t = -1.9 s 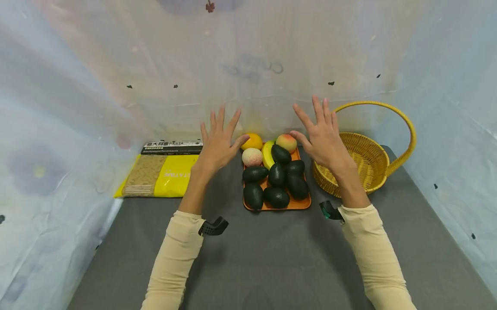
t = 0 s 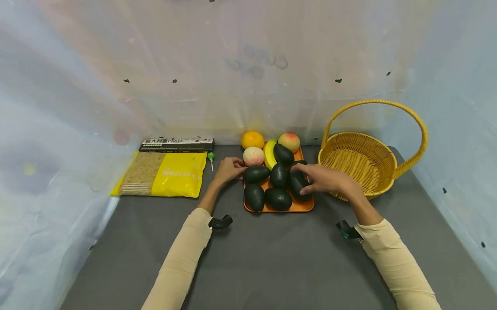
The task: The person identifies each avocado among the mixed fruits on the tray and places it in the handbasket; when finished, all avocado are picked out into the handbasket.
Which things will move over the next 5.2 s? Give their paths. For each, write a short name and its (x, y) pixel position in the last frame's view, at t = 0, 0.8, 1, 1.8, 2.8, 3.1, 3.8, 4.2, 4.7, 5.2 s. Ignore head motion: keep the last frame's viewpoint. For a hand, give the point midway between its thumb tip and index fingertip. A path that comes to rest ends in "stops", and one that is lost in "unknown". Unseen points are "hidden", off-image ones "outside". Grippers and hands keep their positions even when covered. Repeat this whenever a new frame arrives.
dark green avocado: (300, 186) (300, 188) (300, 188) (311, 159) (342, 131) (346, 128) (346, 144) (341, 149) stops
right hand: (293, 182) (288, 187) (289, 190) (304, 160) (340, 126) (347, 120) (344, 136) (340, 147) (342, 147) (337, 140)

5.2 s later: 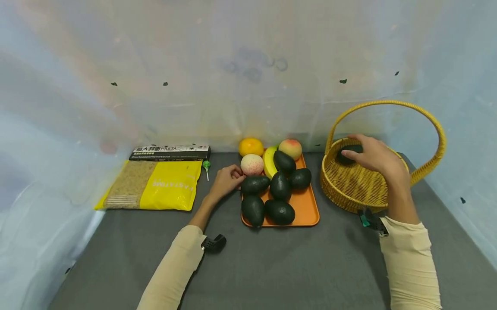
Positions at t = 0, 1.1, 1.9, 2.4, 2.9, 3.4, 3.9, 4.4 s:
dark green avocado: (280, 212) (280, 212) (280, 212) (279, 212) (279, 210) (287, 199) (323, 170) (362, 146)
right hand: (343, 145) (294, 172) (277, 211) (271, 217) (271, 216) (280, 202) (319, 170) (359, 140)

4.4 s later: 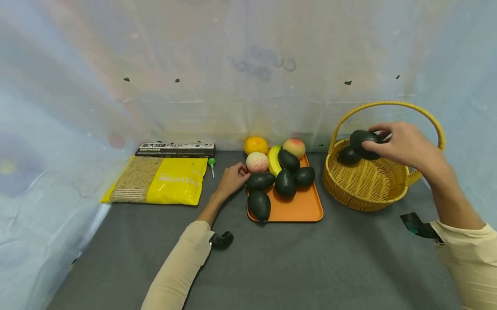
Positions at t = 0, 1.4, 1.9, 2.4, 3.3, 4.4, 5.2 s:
dark green avocado: (366, 144) (376, 160) hidden hidden (370, 165) stops
right hand: (363, 138) (368, 156) unknown

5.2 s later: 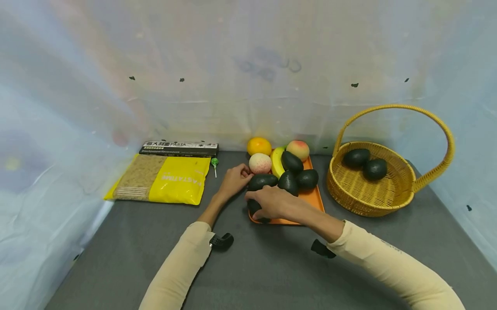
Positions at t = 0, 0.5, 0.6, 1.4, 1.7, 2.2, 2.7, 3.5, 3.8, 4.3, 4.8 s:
dark green avocado: (260, 208) (262, 206) (264, 206) (292, 170) (300, 166) (331, 151) (366, 158) (386, 178) (383, 185) stops
right hand: (246, 211) (251, 212) (253, 209) (286, 169) (297, 160) (326, 148) (362, 158) (386, 175) (381, 188) (381, 187) (376, 185)

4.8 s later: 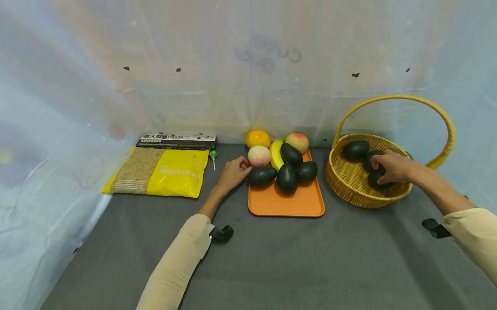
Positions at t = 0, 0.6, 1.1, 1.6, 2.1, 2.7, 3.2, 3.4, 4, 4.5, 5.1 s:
dark green avocado: (287, 178) (287, 178) (287, 178) (287, 178) (287, 178) (287, 179) (285, 179) (285, 179) (290, 171) (296, 167) (301, 166)
right hand: (376, 178) (369, 173) (341, 165) (305, 161) (287, 168) (279, 176) (276, 183) (277, 180) (284, 171) (291, 168) (297, 168)

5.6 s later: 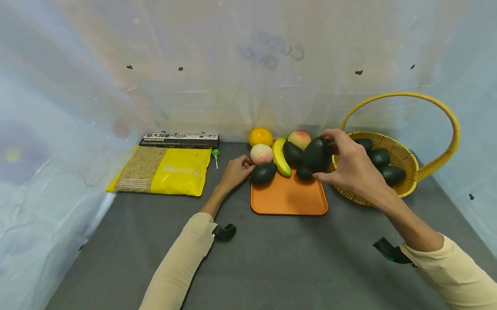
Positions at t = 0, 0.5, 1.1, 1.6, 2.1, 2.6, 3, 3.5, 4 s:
dark green avocado: (318, 155) (348, 137) (359, 142) (349, 152) (347, 157) stops
right hand: (316, 156) (345, 136) (354, 136) (344, 149) (342, 152) (342, 152) (344, 151) (347, 151) (345, 146)

